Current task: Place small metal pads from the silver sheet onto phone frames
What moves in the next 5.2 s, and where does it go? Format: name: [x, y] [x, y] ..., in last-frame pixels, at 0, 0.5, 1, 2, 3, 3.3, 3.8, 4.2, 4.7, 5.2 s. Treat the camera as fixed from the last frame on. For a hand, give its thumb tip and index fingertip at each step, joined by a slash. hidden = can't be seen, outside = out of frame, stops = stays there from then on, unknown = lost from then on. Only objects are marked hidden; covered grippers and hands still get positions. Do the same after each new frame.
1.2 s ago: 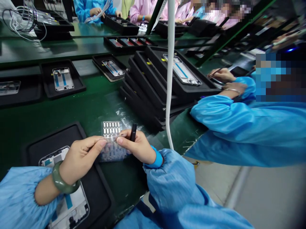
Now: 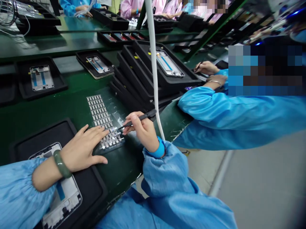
black tweezers: [139, 119] [133, 117] [128, 112] [126, 109] [42, 136] [47, 133] [46, 134] [46, 134] [47, 135] [49, 133]
silver sheet of metal pads: [103, 121] [97, 112] [90, 107] [95, 110] stops
left hand: [107, 157]/[109, 132] [111, 143]/[106, 125] [108, 131]/[100, 116] [108, 137]/[113, 127] [40, 184]/[35, 170] [41, 183]/[38, 169] [40, 180]/[40, 163] [40, 180]/[39, 162] [40, 178]/[43, 158] [42, 178]/[44, 156]
right hand: [132, 114]/[127, 118] [122, 115]/[123, 117] [120, 106]/[121, 108] [117, 107]/[118, 106] [23, 142]/[35, 139] [30, 141]/[38, 140] [25, 144]/[37, 141] [24, 144]/[36, 142] [28, 143]/[36, 140] [31, 141]/[34, 135]

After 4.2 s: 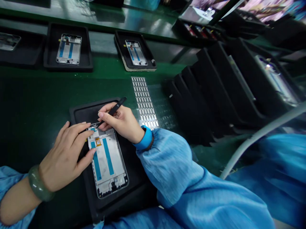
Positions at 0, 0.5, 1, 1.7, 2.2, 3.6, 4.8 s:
black tweezers: [112, 111] [113, 113] [114, 111] [110, 118] [112, 114] [107, 112] [124, 107]
left hand: [92, 148]/[94, 133] [92, 147]/[97, 130] [93, 147]/[97, 129] stops
right hand: [97, 114]/[100, 114] [99, 113]/[101, 113] [100, 113]/[99, 107] [99, 118]/[95, 116] [98, 116]/[97, 113] [95, 115]/[94, 111] [107, 107]/[105, 106]

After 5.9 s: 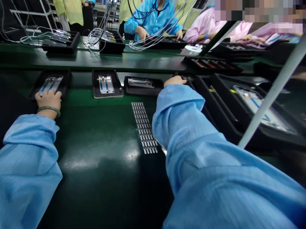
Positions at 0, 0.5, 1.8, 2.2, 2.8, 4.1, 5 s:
black tweezers: [139, 94] [143, 88] [181, 145] [173, 149] [172, 148] [172, 147] [107, 139]
black tray with phone frame: [142, 85] [141, 86] [118, 88] stops
black tray with phone frame: [51, 85] [99, 81] hidden [102, 197] stops
black tray with phone frame: [107, 84] [112, 94] hidden hidden hidden hidden hidden
left hand: [66, 100]/[63, 95] [108, 93]/[109, 92] unknown
right hand: [161, 78]/[165, 77] [140, 89]/[141, 90] [172, 138]/[171, 141] [163, 144]/[167, 145] [162, 142]/[165, 145] [163, 139]/[162, 139] [93, 142]/[99, 139]

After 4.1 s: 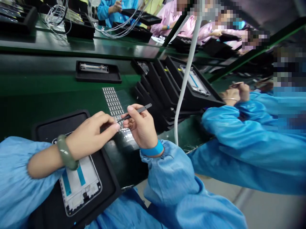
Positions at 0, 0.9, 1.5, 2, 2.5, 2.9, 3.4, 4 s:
black tweezers: [136, 112] [79, 117] [79, 117] [85, 109] [78, 117] [78, 118] [73, 121] [76, 118]
left hand: [119, 125]/[115, 127] [64, 155]/[65, 144] [63, 154]/[67, 142] [64, 153]/[70, 139] [65, 154]/[70, 137] [64, 154]/[69, 137] [64, 153]/[69, 137] [67, 161]/[70, 139]
right hand: [128, 106]/[129, 108] [63, 120]/[72, 119] [64, 122]/[71, 121] [68, 112]/[75, 111] [65, 123]/[68, 119] [65, 123]/[66, 120] [64, 125]/[59, 121] [63, 124]/[64, 120]

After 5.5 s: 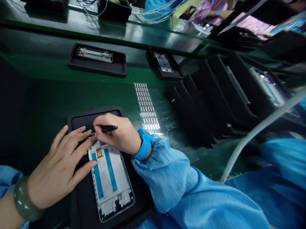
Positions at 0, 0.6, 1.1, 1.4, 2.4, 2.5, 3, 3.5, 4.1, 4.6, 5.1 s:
black tweezers: [106, 128] [141, 97] [127, 101] [163, 72] [179, 130] [176, 131] [174, 131] [187, 135] [183, 135] [179, 135] [184, 130]
black tray with phone frame: [98, 60] [98, 60] [86, 57] [30, 54] [64, 57] [64, 57] hidden hidden hidden hidden hidden
black tray with phone frame: [110, 173] [110, 173] [116, 164] [122, 78] [110, 55] stops
left hand: [93, 163]/[97, 138] [91, 140]/[91, 125] [91, 73]/[87, 66] [43, 57]/[39, 56] [147, 156]/[153, 141] [149, 158]/[153, 145] [151, 153]/[152, 136] [153, 139]/[151, 138] [153, 138]/[153, 139] [151, 139]/[155, 139] [151, 147]/[159, 121]
right hand: [96, 127]/[93, 126] [131, 97]/[124, 96] [126, 102]/[123, 100] [155, 78]/[154, 80] [167, 125]/[168, 128] [166, 126]/[167, 129] [165, 126]/[165, 129] [177, 127]/[177, 131] [177, 127]/[172, 127] [173, 127]/[170, 128] [181, 123]/[177, 117]

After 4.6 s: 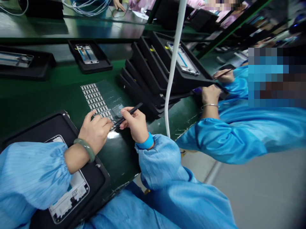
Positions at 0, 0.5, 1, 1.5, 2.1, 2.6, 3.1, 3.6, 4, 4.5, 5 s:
black tweezers: [128, 114] [131, 109] [83, 124] [67, 140] [61, 124] [56, 126] [57, 126] [60, 122] [55, 122] [56, 123] [53, 126]
left hand: [108, 127]/[114, 126] [111, 134]/[110, 109] [66, 144]/[70, 139] [59, 153]/[68, 149] [54, 173]/[46, 155] [54, 172]/[45, 154] [53, 171]/[46, 151] [45, 164]/[50, 146] stops
right hand: [120, 110]/[122, 111] [125, 104]/[123, 100] [61, 130]/[61, 113] [46, 150]/[37, 139] [41, 131]/[48, 123] [36, 135]/[45, 127] [36, 135]/[45, 127] [38, 131]/[43, 123] [38, 131]/[40, 123] [40, 132]/[39, 126] [38, 134]/[36, 130]

